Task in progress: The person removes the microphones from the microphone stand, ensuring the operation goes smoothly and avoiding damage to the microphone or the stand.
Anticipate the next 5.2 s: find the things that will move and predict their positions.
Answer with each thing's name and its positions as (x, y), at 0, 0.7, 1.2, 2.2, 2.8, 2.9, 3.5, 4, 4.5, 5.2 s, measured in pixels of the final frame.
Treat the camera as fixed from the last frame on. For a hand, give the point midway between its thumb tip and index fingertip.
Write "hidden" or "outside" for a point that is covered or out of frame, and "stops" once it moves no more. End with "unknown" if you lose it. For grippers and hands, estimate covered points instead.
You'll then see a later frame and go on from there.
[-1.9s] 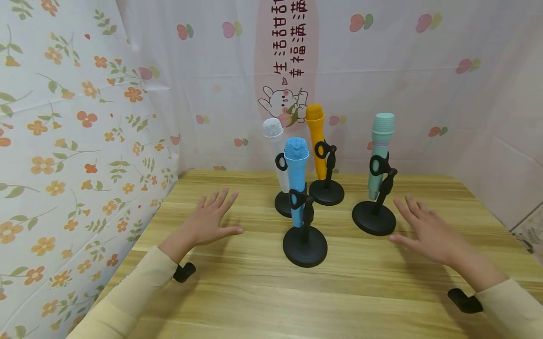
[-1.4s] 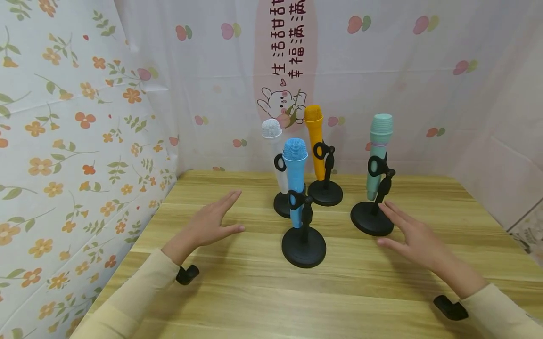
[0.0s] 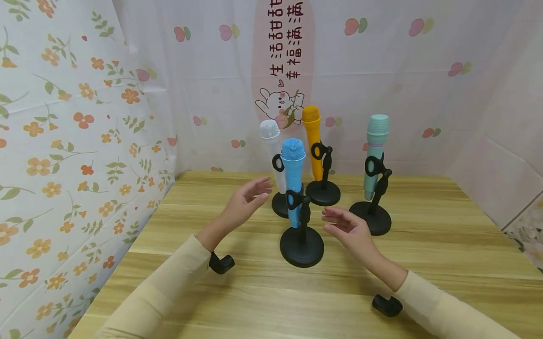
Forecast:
blue microphone: (294, 182) (294, 182) (294, 182) (294, 182) (291, 186) (290, 186) (289, 191) stops
left hand: (272, 187) (288, 181) (292, 177) (296, 178) (293, 181) (292, 181) (292, 186) stops
right hand: (329, 219) (314, 216) (309, 215) (308, 215) (308, 216) (308, 216) (309, 221) stops

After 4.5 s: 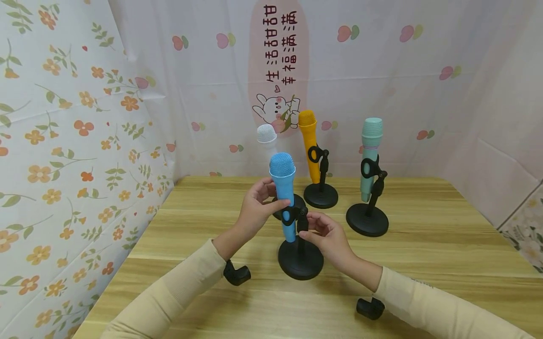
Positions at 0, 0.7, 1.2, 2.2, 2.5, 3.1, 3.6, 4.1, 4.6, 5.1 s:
blue microphone: (286, 195) (286, 195) (286, 195) (282, 191) (281, 189) (278, 187) (277, 185) (275, 184) (274, 183) (268, 182)
left hand: (288, 189) (288, 190) (288, 190) (283, 183) (282, 181) (279, 178) (276, 177) (274, 174) (270, 173) (263, 172)

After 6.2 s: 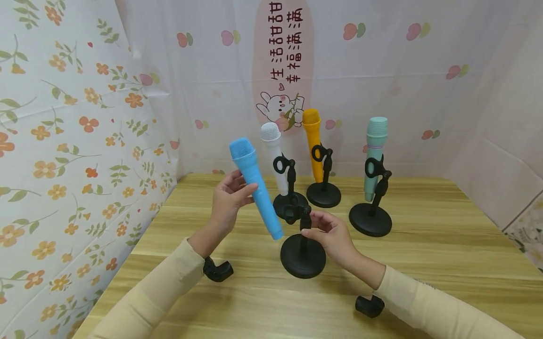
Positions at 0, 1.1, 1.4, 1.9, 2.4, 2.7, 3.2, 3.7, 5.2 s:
blue microphone: (258, 188) (238, 218) (230, 225) (216, 234) (201, 241) (195, 247) (181, 249) (167, 258) (159, 271)
black microphone stand: (304, 237) (304, 237) (304, 237) (302, 237) (289, 225) (277, 217) (260, 204) (249, 195) (234, 183)
left hand: (255, 177) (237, 200) (230, 206) (216, 214) (203, 222) (198, 226) (186, 231) (176, 240) (168, 252)
right hand: (308, 223) (307, 223) (308, 224) (306, 223) (293, 212) (281, 204) (262, 190) (249, 179) (231, 168)

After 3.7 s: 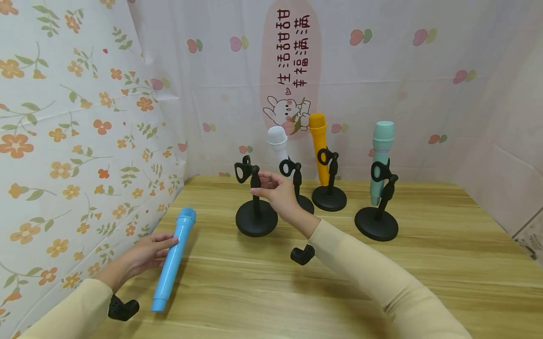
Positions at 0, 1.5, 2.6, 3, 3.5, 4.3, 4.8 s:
blue microphone: (174, 258) (167, 271) stops
black microphone stand: (255, 197) (240, 185) (243, 186) stops
left hand: (183, 241) (175, 253) (174, 255) (175, 254) (174, 251) stops
right hand: (256, 181) (238, 170) (242, 172) stops

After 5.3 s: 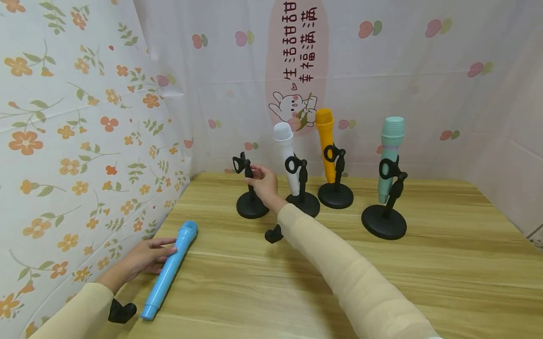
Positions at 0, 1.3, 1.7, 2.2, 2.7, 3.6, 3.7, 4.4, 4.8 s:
blue microphone: (171, 269) (191, 261) stops
left hand: (178, 246) (180, 216) (203, 210) (229, 205) (247, 198) (277, 176) (279, 173) (285, 154) (286, 150)
right hand: (249, 172) (263, 188) (271, 193) (286, 196) (299, 193) (319, 182) (320, 180) (315, 173) (310, 173)

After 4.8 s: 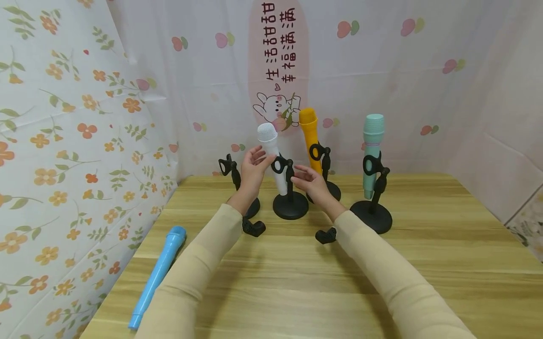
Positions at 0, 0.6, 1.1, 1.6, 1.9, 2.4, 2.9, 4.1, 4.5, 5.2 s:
white microphone: (275, 160) (275, 160) (275, 160) (275, 160) (275, 158) (278, 159) (282, 163) (295, 181) (296, 186) (297, 191)
black microphone stand: (290, 187) (290, 187) (290, 187) (290, 188) (291, 187) (295, 190) (299, 197) (310, 219) (312, 223) (312, 226)
left hand: (271, 150) (272, 144) (273, 145) (273, 145) (273, 143) (277, 143) (281, 148) (293, 166) (295, 171) (296, 176)
right hand: (296, 172) (295, 170) (294, 171) (294, 171) (294, 171) (298, 174) (303, 181) (316, 202) (317, 207) (317, 211)

